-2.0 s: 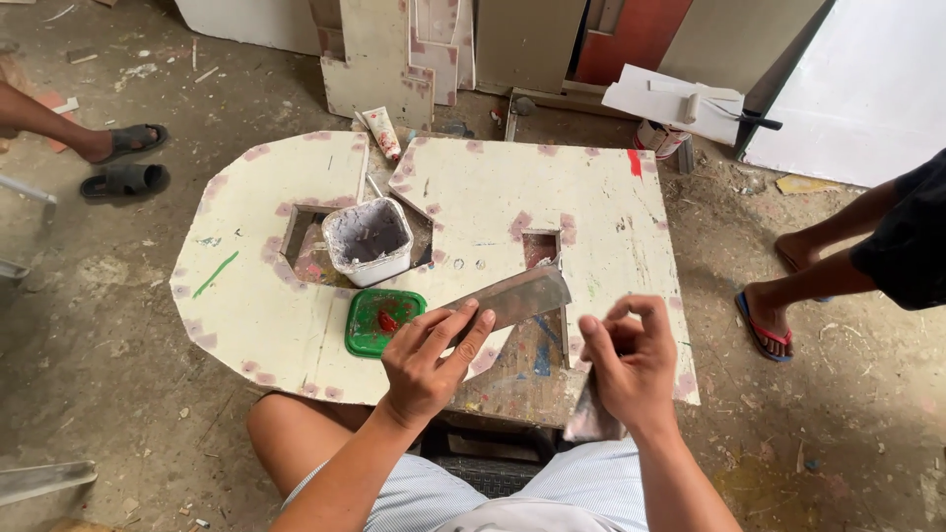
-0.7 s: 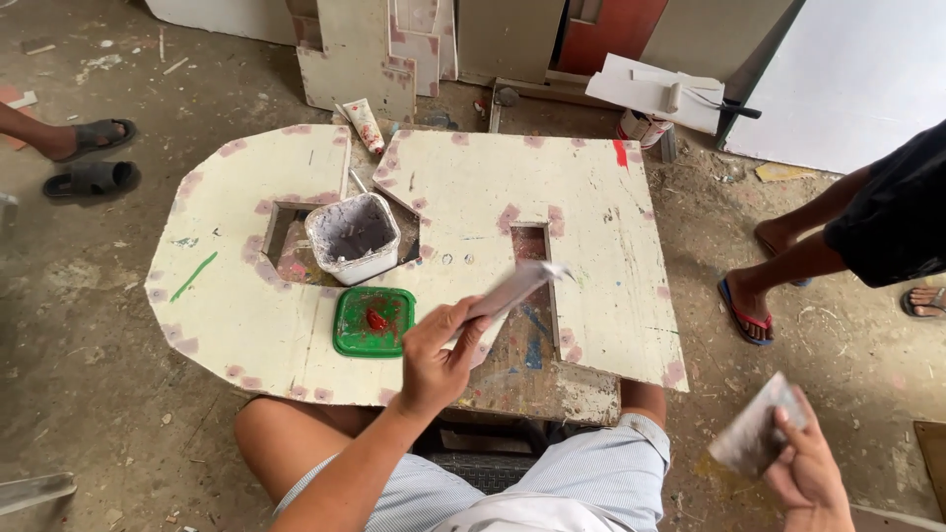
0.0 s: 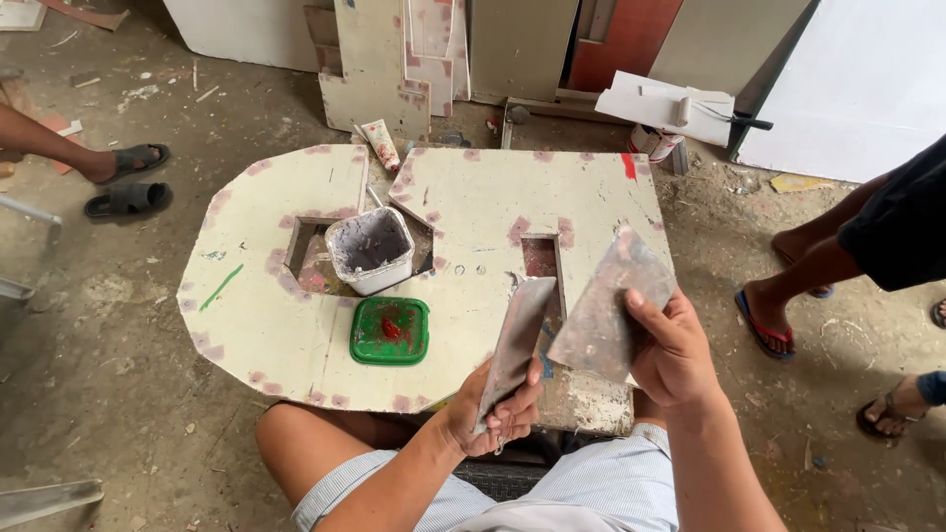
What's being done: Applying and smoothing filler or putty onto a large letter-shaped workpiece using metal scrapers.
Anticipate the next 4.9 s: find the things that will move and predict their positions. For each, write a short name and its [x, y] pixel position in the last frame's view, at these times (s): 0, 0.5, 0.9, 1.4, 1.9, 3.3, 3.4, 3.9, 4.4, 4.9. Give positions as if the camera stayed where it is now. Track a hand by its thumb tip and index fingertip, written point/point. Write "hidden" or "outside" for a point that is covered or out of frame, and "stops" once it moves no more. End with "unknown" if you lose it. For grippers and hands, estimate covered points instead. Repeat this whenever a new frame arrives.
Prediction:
narrow metal scraper: [513, 349] [503, 344] [501, 289] [523, 298] [534, 326] [534, 329] [540, 333] [541, 327] [542, 323] [493, 342]
wide metal scraper: [612, 307] [632, 313] [621, 319] [583, 307] [584, 309] [637, 293] [642, 289] [628, 306] [594, 324] [646, 309]
left hand: [521, 365]/[533, 382] [500, 329]/[520, 340] [513, 327]/[502, 303] [516, 334]/[515, 303] [515, 344]/[521, 316] [523, 336]/[538, 318] [531, 337]/[544, 320] [535, 337]/[542, 313] [536, 330]/[547, 317] [499, 318]/[518, 329]
right hand: [634, 296]/[634, 277] [647, 311]/[651, 285] [640, 310]/[649, 309] [607, 302]/[611, 291] [600, 312]/[605, 288] [661, 307]/[678, 273] [664, 303]/[683, 269] [638, 323]/[657, 283] [586, 337]/[589, 302] [673, 300]/[665, 287]

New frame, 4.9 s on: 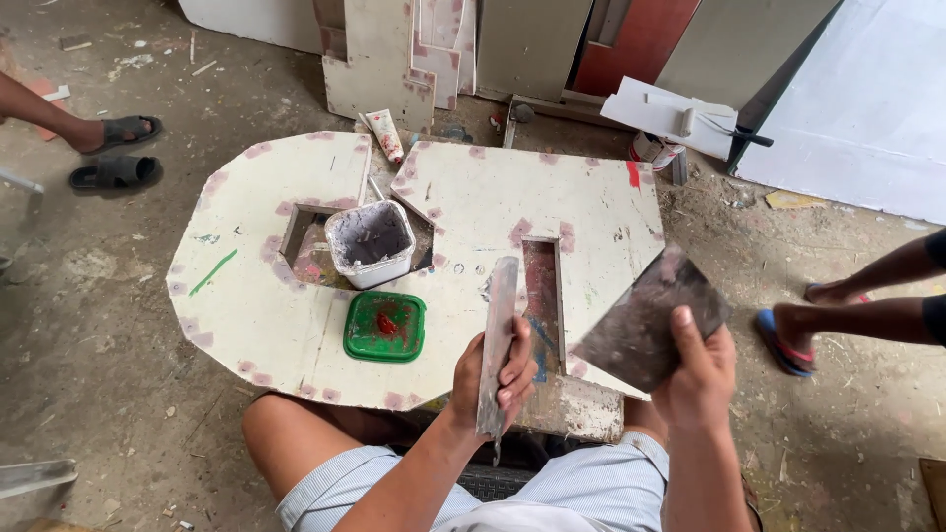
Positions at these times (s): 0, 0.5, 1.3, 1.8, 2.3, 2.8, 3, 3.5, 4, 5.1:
narrow metal scraper: [497, 347] [514, 379] [502, 390] [506, 387] [494, 402] [490, 405] [495, 406] [502, 413] [531, 354] [525, 425]
wide metal scraper: [650, 322] [602, 295] [571, 316] [585, 314] [631, 387] [610, 423] [636, 383] [573, 394] [599, 365] [602, 362]
left hand: [505, 323]/[524, 336] [538, 358]/[530, 387] [528, 355]/[525, 401] [529, 362]/[520, 394] [502, 376]/[502, 399] [502, 376]/[506, 399] [505, 375]/[507, 401] [529, 363]/[521, 399] [519, 349]/[524, 338] [537, 386]/[550, 359]
right hand: [679, 316]/[671, 302] [620, 278]/[623, 265] [579, 305]/[589, 283] [604, 303]/[610, 287] [621, 354]/[620, 324] [604, 420]/[597, 372] [626, 383]/[630, 331] [588, 376]/[603, 345] [615, 351]/[629, 332] [616, 341]/[636, 325]

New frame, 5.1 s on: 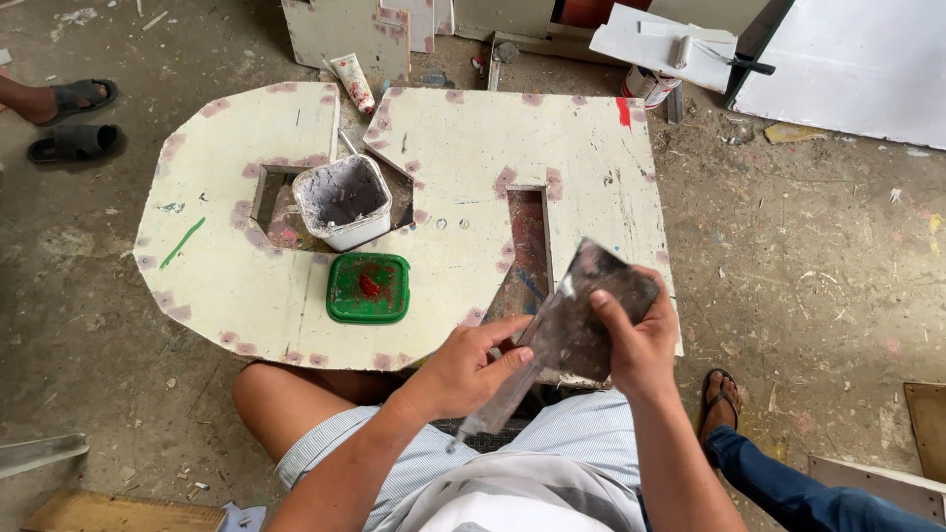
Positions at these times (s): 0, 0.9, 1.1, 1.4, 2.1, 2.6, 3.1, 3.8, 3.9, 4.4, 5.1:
narrow metal scraper: [510, 381] [530, 310] [507, 297] [528, 305] [501, 358] [491, 383] [491, 293] [514, 375] [508, 357] [516, 329] [387, 349]
wide metal scraper: [588, 313] [578, 327] [591, 319] [617, 284] [623, 299] [547, 316] [587, 304] [596, 289] [619, 274] [563, 316] [522, 332]
left hand: [521, 342]/[534, 313] [519, 295]/[510, 290] [490, 283]/[486, 277] [506, 294]/[498, 291] [496, 307]/[513, 288] [499, 327]/[513, 314] [487, 301]/[483, 286] [506, 347]/[512, 349] [497, 335]/[500, 340] [495, 311]/[501, 320] [355, 334]/[361, 328]
right hand: [603, 291]/[623, 273] [568, 323]/[548, 311] [599, 313]/[578, 305] [666, 295]/[655, 283] [651, 272]/[638, 262] [553, 276]/[566, 266] [595, 296]/[609, 270] [607, 275]/[631, 248] [635, 267]/[661, 239] [574, 317]/[566, 284] [539, 319]/[533, 309]

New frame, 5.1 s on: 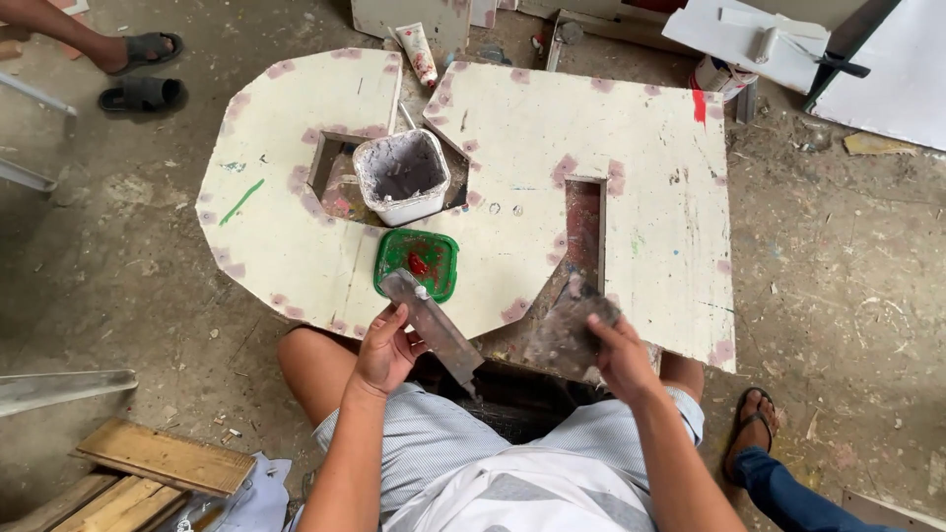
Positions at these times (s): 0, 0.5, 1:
narrow metal scraper: [432, 327] [394, 316] [461, 274]
wide metal scraper: [571, 327] [553, 344] [518, 311]
left hand: [402, 309]/[409, 303] [364, 303]/[376, 298] [463, 287]/[458, 268]
right hand: [592, 316]/[584, 305] [565, 340]/[568, 334] [534, 296]/[533, 292]

